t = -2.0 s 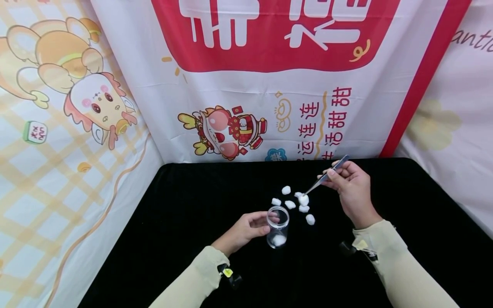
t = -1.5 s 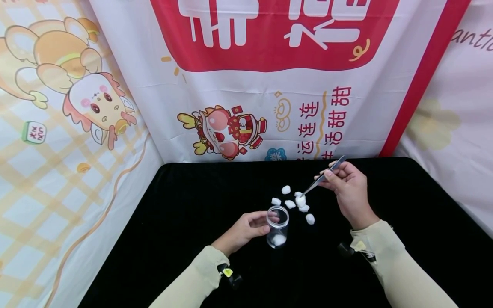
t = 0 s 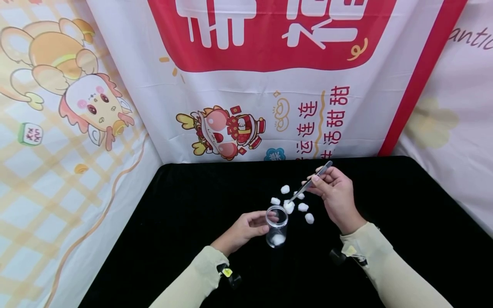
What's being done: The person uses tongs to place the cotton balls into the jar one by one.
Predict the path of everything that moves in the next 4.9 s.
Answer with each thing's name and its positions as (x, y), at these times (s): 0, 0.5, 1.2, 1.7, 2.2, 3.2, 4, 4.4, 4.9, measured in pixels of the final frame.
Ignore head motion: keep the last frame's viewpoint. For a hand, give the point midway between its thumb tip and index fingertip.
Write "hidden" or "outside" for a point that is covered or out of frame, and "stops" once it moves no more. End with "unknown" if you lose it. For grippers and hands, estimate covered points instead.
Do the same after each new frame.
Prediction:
metal tweezers: (310, 181) (308, 183) (300, 188) (294, 191) (294, 192) (303, 184) (308, 182) stops
white cotton ball: (289, 207) (287, 207) (285, 210) (275, 230) stops
right hand: (310, 174) (307, 174) (298, 181) (291, 187) (290, 187) (302, 177) (307, 174) stops

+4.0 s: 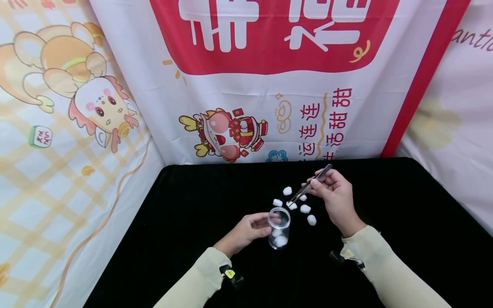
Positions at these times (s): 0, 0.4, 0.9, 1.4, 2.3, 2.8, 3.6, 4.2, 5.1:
metal tweezers: (310, 184) (312, 183) (312, 183) (317, 181) (319, 182) (318, 183) (319, 186) (319, 188) (318, 191)

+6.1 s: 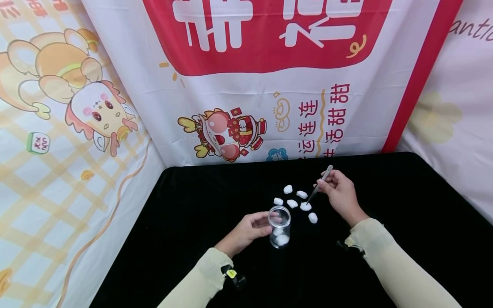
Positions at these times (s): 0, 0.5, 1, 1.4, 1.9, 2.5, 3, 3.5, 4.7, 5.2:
metal tweezers: (319, 185) (320, 182) (321, 179) (322, 177) (320, 177) (319, 180) (320, 178) (318, 176) (310, 182) (304, 187)
white cotton ball: (306, 206) (305, 204) (305, 202) (304, 201) (302, 202) (303, 204) (300, 202) (297, 202) (292, 207) (290, 209)
right hand: (316, 178) (317, 175) (317, 172) (318, 171) (317, 170) (316, 173) (317, 169) (316, 169) (307, 176) (302, 179)

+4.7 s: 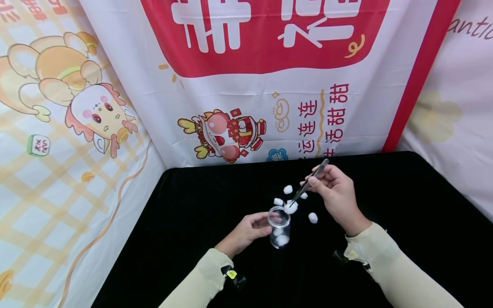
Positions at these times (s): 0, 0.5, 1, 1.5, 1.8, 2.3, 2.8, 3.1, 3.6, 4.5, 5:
metal tweezers: (309, 182) (304, 187) (302, 188) (294, 193) (294, 193) (295, 193) (298, 191) (300, 189) (302, 186) (307, 183) (308, 183)
white cotton ball: (291, 207) (289, 209) (287, 211) (282, 217) (276, 235) stops
right hand: (306, 176) (302, 179) (300, 181) (292, 186) (292, 187) (293, 186) (295, 184) (298, 182) (300, 180) (304, 177) (305, 177)

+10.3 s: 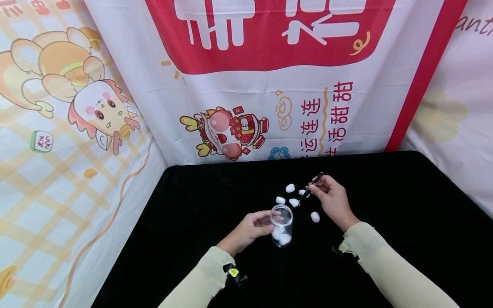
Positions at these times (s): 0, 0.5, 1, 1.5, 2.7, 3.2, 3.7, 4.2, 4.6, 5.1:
metal tweezers: (310, 189) (310, 190) (312, 188) (312, 188) (309, 191) (312, 187) (315, 183) (317, 179) stops
right hand: (307, 184) (306, 186) (308, 184) (309, 182) (307, 186) (310, 182) (313, 176) (314, 173) stops

